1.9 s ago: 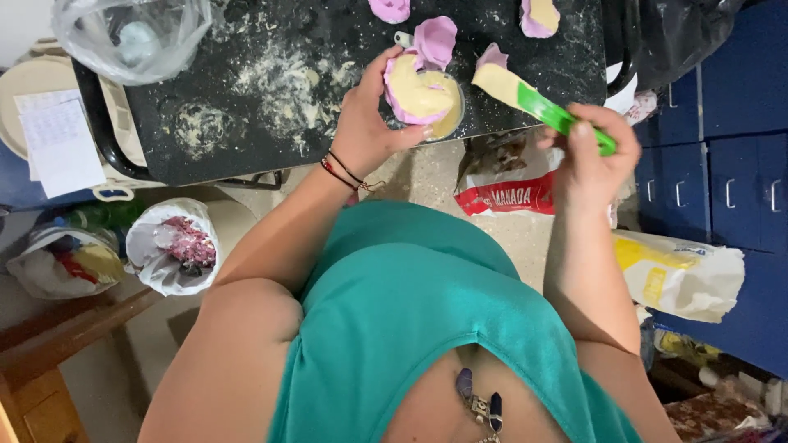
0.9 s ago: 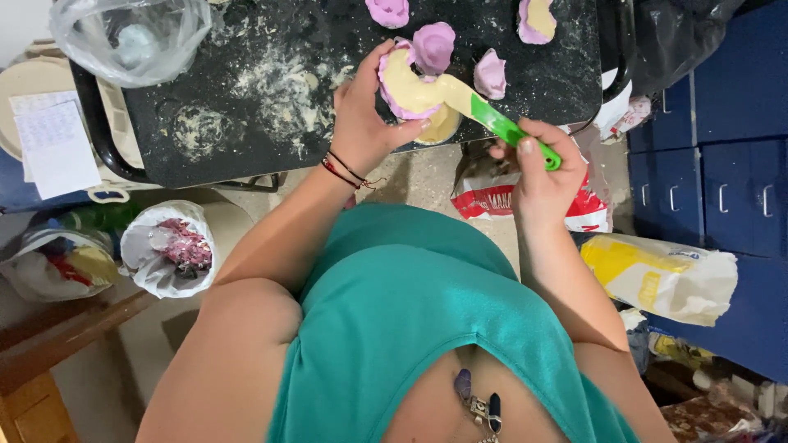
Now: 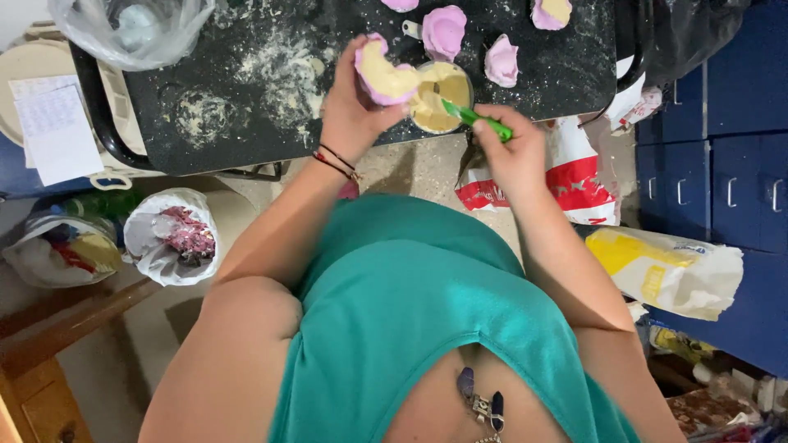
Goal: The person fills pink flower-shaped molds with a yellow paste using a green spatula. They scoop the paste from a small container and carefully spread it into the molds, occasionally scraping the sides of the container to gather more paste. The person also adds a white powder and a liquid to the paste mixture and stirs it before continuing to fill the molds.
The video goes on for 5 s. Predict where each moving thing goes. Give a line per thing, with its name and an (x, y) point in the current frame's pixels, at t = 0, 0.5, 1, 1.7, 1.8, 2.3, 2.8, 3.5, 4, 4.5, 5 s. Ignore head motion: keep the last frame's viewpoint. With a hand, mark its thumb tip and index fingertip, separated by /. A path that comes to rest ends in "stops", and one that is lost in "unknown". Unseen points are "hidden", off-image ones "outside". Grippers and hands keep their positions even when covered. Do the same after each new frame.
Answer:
green spatula: (461, 112) (455, 129) (508, 98) (507, 97) (509, 98) (520, 91) (537, 86) (520, 94) (506, 127) (518, 135) (462, 116)
pink crescent-shaped mold: (385, 71) (389, 83) (414, 75) (448, 87) (447, 87) (452, 92) (455, 95) (454, 104) (447, 95) (447, 87) (434, 21)
left hand: (410, 107)/(363, 41) (410, 111)/(377, 59) (445, 112)/(393, 40) (460, 127)/(430, 48) (459, 127)/(431, 49) (461, 133)/(439, 50) (460, 139)/(446, 54) (464, 143)/(451, 57) (458, 139)/(443, 54) (460, 134)/(440, 49) (442, 64)/outside
right hand: (476, 126)/(476, 111) (485, 137)/(475, 129) (544, 117)/(542, 98) (529, 115)/(528, 102) (535, 107)/(533, 100) (528, 101)/(541, 89) (551, 99)/(561, 86) (539, 104)/(546, 91) (526, 144)/(529, 132) (541, 153)/(546, 143) (472, 118)/(471, 108)

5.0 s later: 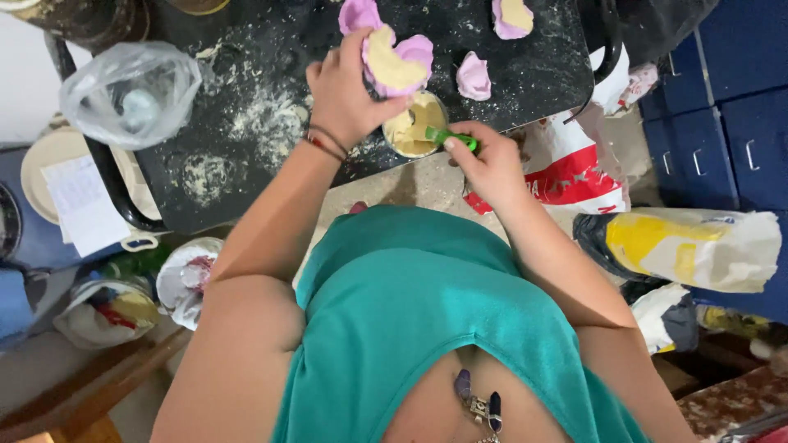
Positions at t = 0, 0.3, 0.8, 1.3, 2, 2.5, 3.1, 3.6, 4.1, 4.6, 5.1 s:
green spatula: (443, 137) (445, 138) (447, 139) (447, 139) (447, 139) (447, 138) (448, 141) (462, 129) (455, 145) (469, 121) (463, 146)
pink crescent-shaped mold: (393, 63) (442, 7) (449, 5) (451, 17) stops
pink teardrop-shaped mold: (358, 15) (358, 15) (358, 15) (358, 15) (364, 22) (357, 69) (377, 126) (377, 124) (372, 122) (391, 124) (404, 131)
left hand: (411, 96)/(375, 35) (447, 40)/outside (448, 37)/outside (341, 44)/(324, 19) (370, 57)/outside (378, 95)/(336, 35) (397, 143)/(377, 113) (403, 147)/(373, 110) (393, 137)/(369, 109) (413, 146)/(370, 89) (426, 160)/(393, 98)
right hand: (448, 140)/(447, 130) (485, 139)/(510, 98) (521, 132)/(541, 111) (495, 137)/(507, 107) (485, 146)/(490, 121) (451, 147)/(451, 127) (455, 147)/(449, 138) (463, 134)/(456, 126) (478, 147)/(473, 140) (495, 135)/(496, 118) (477, 159)/(475, 149)

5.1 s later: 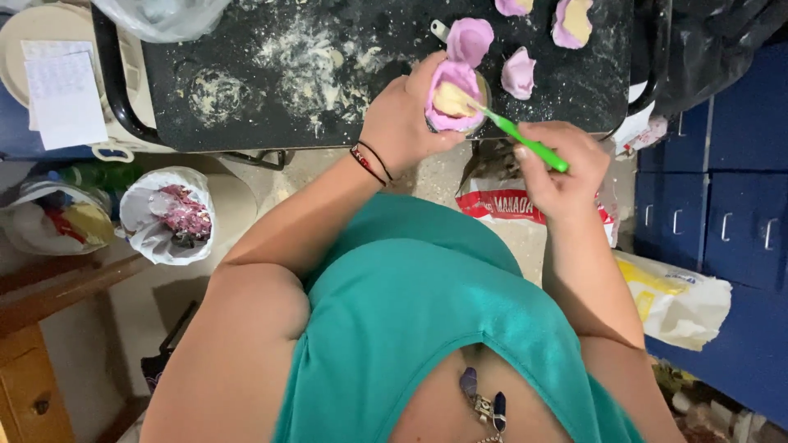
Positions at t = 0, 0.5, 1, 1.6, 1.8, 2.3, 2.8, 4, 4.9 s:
green spatula: (507, 128) (512, 108) (476, 132) (518, 112) (509, 129) (497, 132) (524, 120) (473, 106) (489, 93)
pink teardrop-shaped mold: (452, 96) (406, 67) (418, 85) (432, 91) (448, 97) (443, 99) (439, 97) (402, 95) (438, 115)
left hand: (461, 134)/(449, 59) (422, 102)/(389, 38) (434, 104)/(417, 78) (440, 125)/(417, 52) (455, 134)/(434, 57) (447, 138)/(433, 63) (444, 134)/(429, 61) (411, 129)/(386, 59) (443, 148)/(429, 82)
right hand: (521, 144)/(521, 133) (536, 114)/(533, 105) (493, 142)/(489, 131) (546, 134)/(547, 119) (521, 152)/(527, 139) (509, 153)/(514, 142) (540, 144)/(542, 130) (470, 103)/(474, 94) (491, 87)/(489, 88)

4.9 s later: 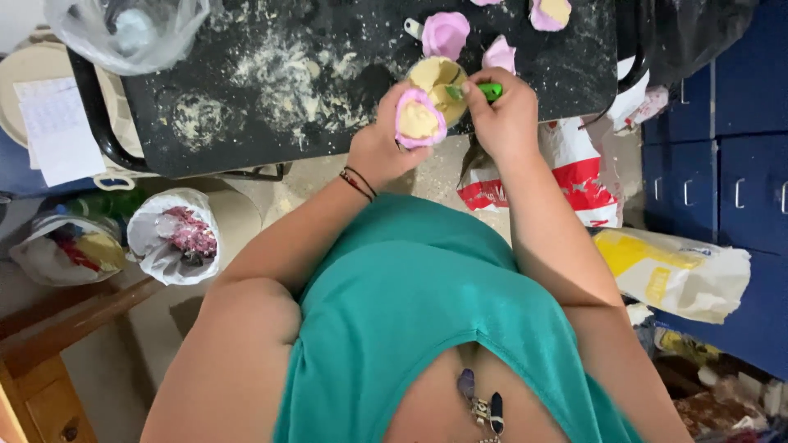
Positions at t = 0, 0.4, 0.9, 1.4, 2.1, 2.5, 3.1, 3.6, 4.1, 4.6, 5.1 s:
green spatula: (468, 91) (468, 92) (468, 93) (470, 93) (471, 94) (471, 93) (473, 90) (473, 90) (474, 92) (468, 100) (458, 120)
pink teardrop-shaped mold: (419, 119) (420, 119) (420, 121) (414, 117) (416, 116) (414, 114) (417, 114) (417, 116) (415, 114) (405, 106) (395, 90)
left hand: (427, 151)/(405, 87) (428, 151)/(409, 86) (429, 156)/(411, 88) (422, 149)/(403, 86) (424, 147)/(406, 83) (425, 148)/(403, 83) (423, 146)/(404, 82) (426, 146)/(407, 83) (425, 146)/(402, 84) (416, 142)/(391, 73) (417, 124)/(394, 73)
right hand: (468, 86)/(467, 87) (467, 88)/(468, 88) (468, 87)/(469, 90) (471, 86)/(471, 88) (469, 87)/(469, 88) (471, 85)/(471, 87) (475, 83)/(474, 85) (474, 82)/(474, 84) (477, 84)/(476, 86) (470, 100)/(469, 95) (464, 123)/(462, 113)

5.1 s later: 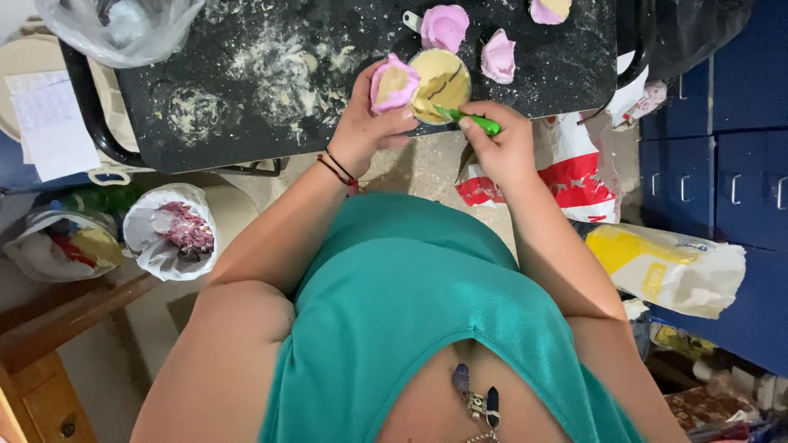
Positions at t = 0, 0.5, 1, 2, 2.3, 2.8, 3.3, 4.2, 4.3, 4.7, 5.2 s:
green spatula: (457, 116) (487, 102) (462, 133) (448, 123) (464, 122) (464, 132) (467, 130) (461, 102) stops
pink teardrop-shaped mold: (393, 85) (385, 93) (409, 99) (392, 88) (383, 88) (411, 101) (417, 107) stops
left hand: (416, 119)/(392, 68) (406, 128)/(372, 62) (419, 136)/(394, 62) (411, 113)/(393, 74) (401, 114)/(380, 71) (423, 139)/(396, 66) (435, 141)/(417, 74) (424, 141)/(405, 79) stops
right hand: (463, 119)/(461, 108) (517, 108)/(506, 104) (469, 152)/(474, 139) (454, 133)/(452, 119) (496, 122)/(477, 119) (476, 153)/(481, 137) (477, 149)/(480, 134) (464, 97)/(460, 97) (467, 96)/(465, 98) stops

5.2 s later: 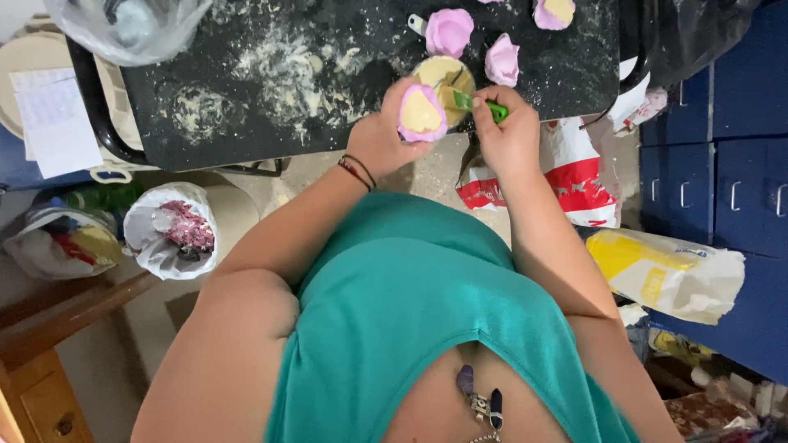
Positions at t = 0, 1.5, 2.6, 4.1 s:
green spatula: (472, 105) (476, 105) (481, 79) (460, 125)
pink teardrop-shaped mold: (421, 113) outside outside outside
small round container of yellow paste: (443, 89) (443, 89) (439, 93) (466, 63)
left hand: (431, 146)/(410, 83) (395, 23)/outside (430, 56)/(439, 50) (418, 51)/(444, 8)
right hand: (479, 100)/(475, 99) (488, 108)/(489, 101) (494, 79)/(495, 70) (475, 148)/(464, 144)

